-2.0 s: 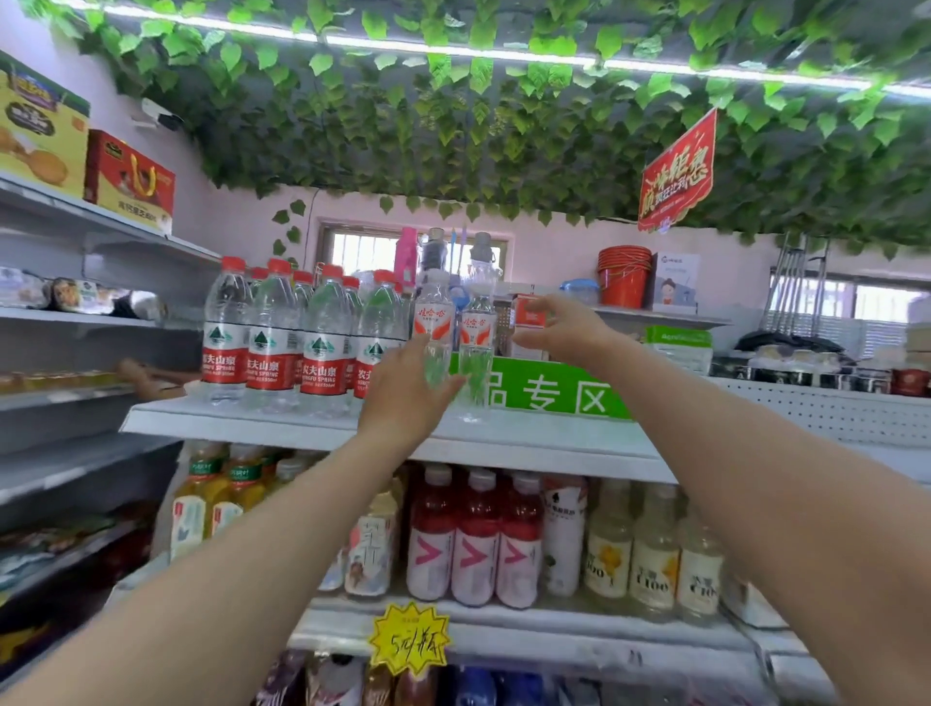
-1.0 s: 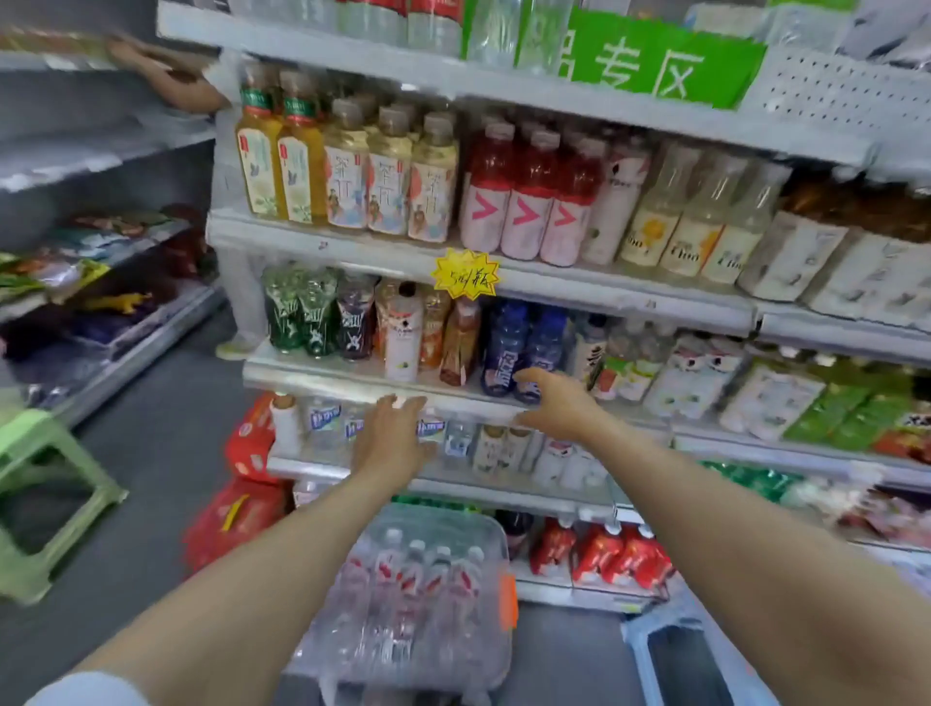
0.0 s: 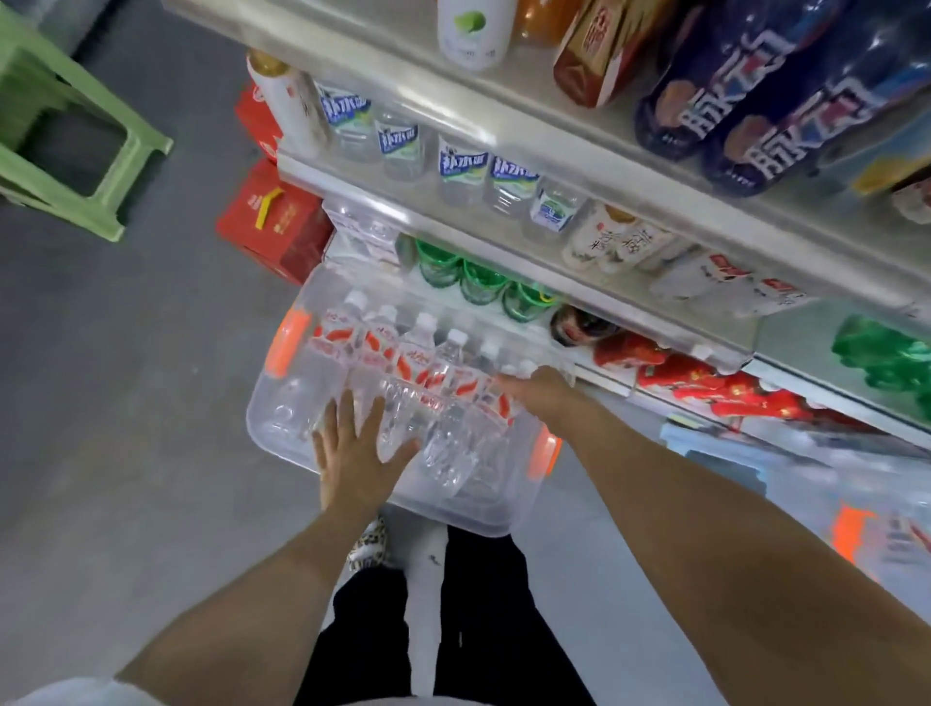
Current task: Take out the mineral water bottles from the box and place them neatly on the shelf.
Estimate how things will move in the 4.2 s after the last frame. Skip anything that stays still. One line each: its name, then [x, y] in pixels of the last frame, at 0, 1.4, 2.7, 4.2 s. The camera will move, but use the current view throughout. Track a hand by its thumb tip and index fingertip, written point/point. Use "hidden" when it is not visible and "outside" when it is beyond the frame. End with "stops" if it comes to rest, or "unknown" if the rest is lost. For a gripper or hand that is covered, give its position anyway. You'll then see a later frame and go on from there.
clear water bottle with white cap and red-white label: [448, 434] [448, 409] hidden hidden
left hand: [416, 437]/[379, 395] [398, 425]/[372, 382] unknown
right hand: [495, 378]/[522, 387] [454, 353]/[494, 333] unknown

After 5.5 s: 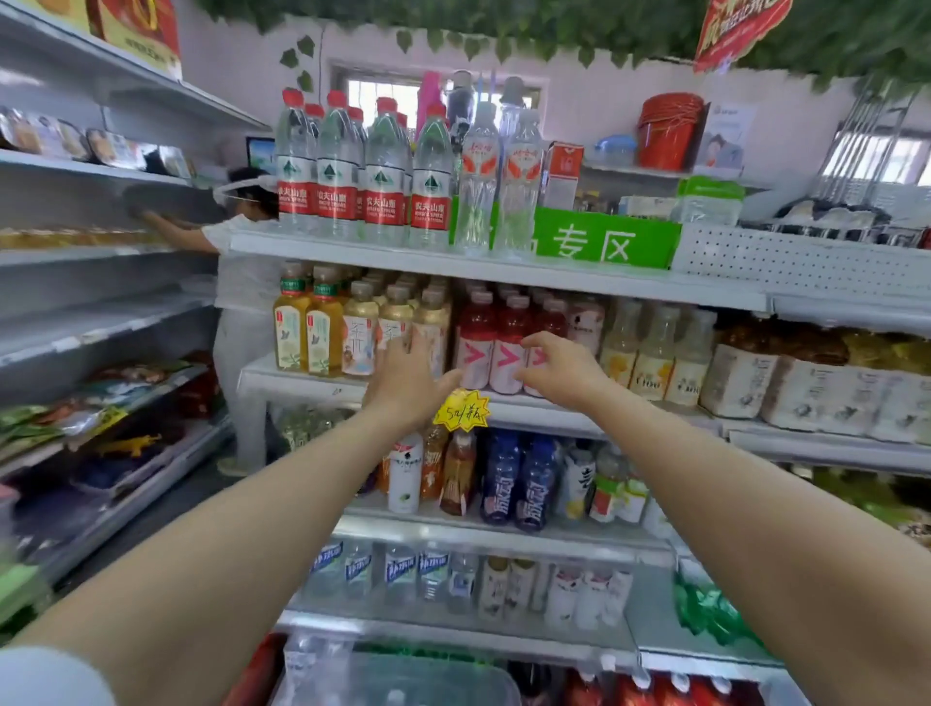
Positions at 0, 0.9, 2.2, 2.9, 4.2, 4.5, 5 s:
clear water bottle with white cap and red-white label: hidden outside outside [487, 479] [568, 182] [562, 189] [562, 188]
left hand: [460, 367]/[427, 335] outside outside [464, 463]/[463, 450] [579, 193]/[550, 192] [577, 196]/[545, 199] [577, 199]/[544, 202]
right hand: [515, 371]/[524, 342] [429, 702]/[431, 674] [375, 701]/[402, 695] [492, 418]/[504, 419] [556, 137]/[567, 144] stops

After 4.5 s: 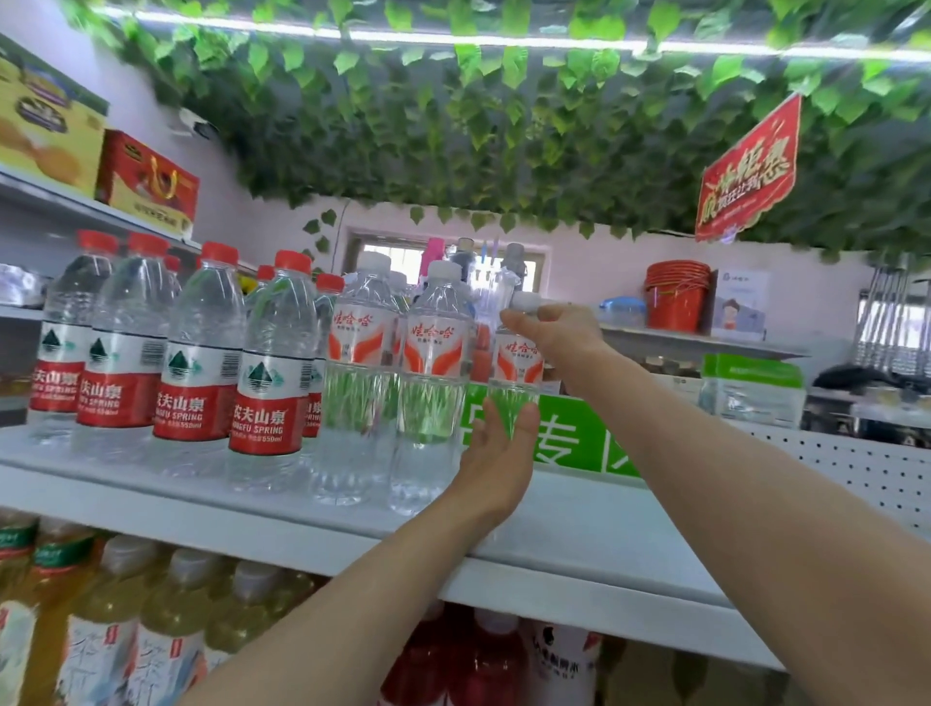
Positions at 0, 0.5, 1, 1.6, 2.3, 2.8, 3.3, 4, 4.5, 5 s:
left hand: [534, 399]/[491, 392] [534, 404]/[490, 396] [549, 419]/[502, 393] [285, 431]/[272, 365] outside unknown
right hand: [495, 307]/[524, 315] [496, 305]/[528, 314] [510, 308]/[532, 338] [433, 358]/[503, 321] outside outside unknown

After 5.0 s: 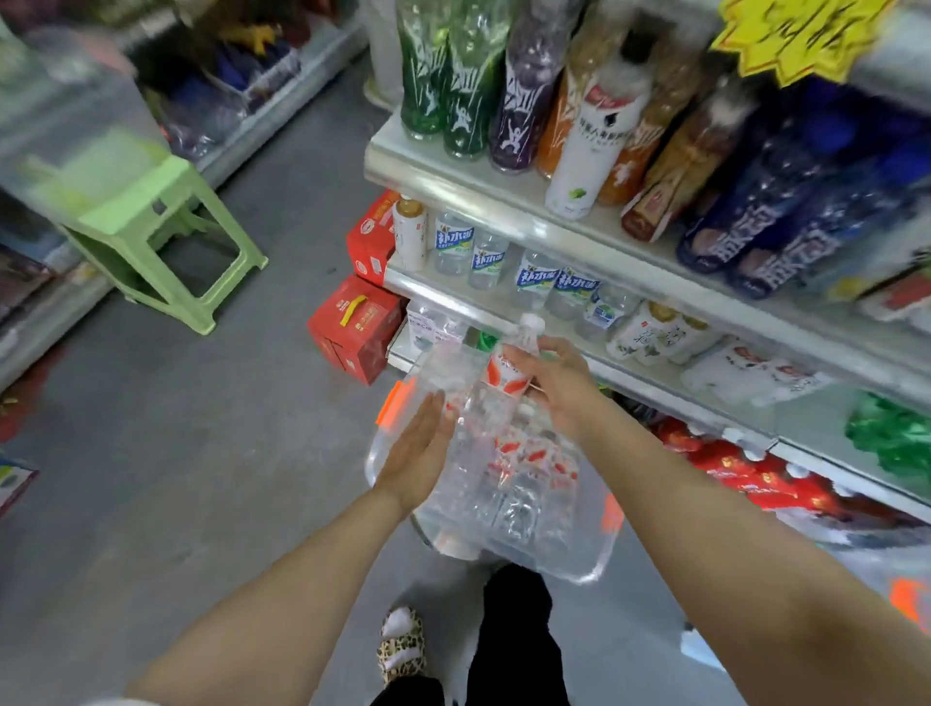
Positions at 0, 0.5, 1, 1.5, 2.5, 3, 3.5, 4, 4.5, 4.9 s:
clear water bottle with white cap and red-white label: [495, 396] outside hidden hidden hidden hidden hidden hidden hidden hidden
left hand: [455, 408]/[446, 387] outside/[874, 51] unknown
right hand: [501, 354]/[526, 346] outside unknown

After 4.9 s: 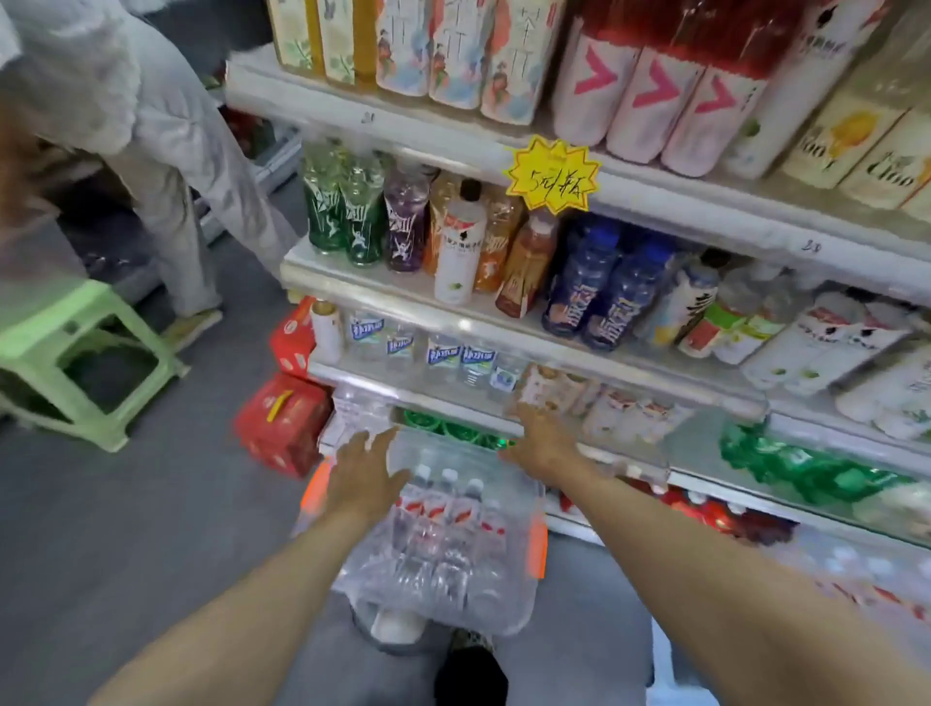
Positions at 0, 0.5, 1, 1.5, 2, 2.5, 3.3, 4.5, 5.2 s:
clear water bottle with white cap and red-white label: hidden [406, 511] [377, 509] [389, 506] [470, 474] [755, 154] outside outside outside
left hand: [408, 465]/[389, 424] [375, 542]/[350, 521] [374, 530]/[348, 531] [375, 523]/[348, 526] [407, 461]/[386, 438] [653, 155]/[643, 136] outside outside outside
right hand: [498, 455]/[506, 413] [437, 501]/[455, 485] [369, 465]/[384, 481] [375, 469]/[398, 472] [468, 430]/[491, 424] [797, 36]/[853, 23] outside outside outside

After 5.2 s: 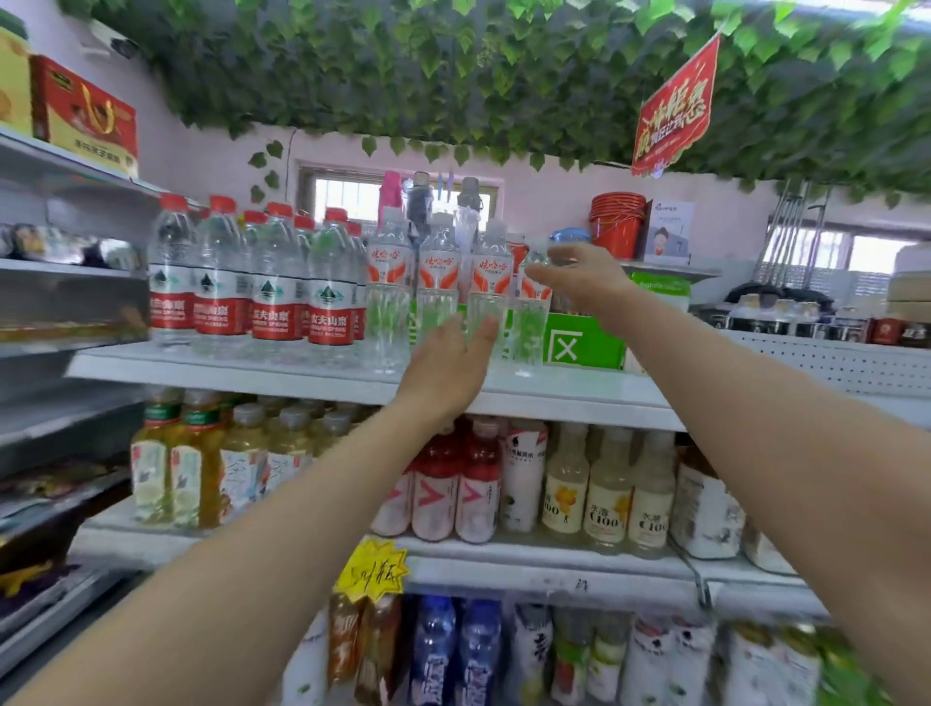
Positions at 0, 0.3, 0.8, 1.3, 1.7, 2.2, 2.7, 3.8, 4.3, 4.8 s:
clear water bottle with white cap and red-white label: outside outside outside outside outside outside outside [490, 596] [578, 304] [559, 304]
left hand: [495, 316]/[462, 310] [399, 383]/[363, 333] outside/[294, 643] outside outside outside outside [427, 609]/[446, 583] [555, 358]/[554, 338] [561, 345]/[537, 334]
right hand: [523, 268]/[545, 256] [473, 357]/[494, 310] [402, 703]/[424, 610] outside outside outside outside [499, 519]/[526, 498] [575, 240]/[588, 227] [550, 258]/[552, 248]

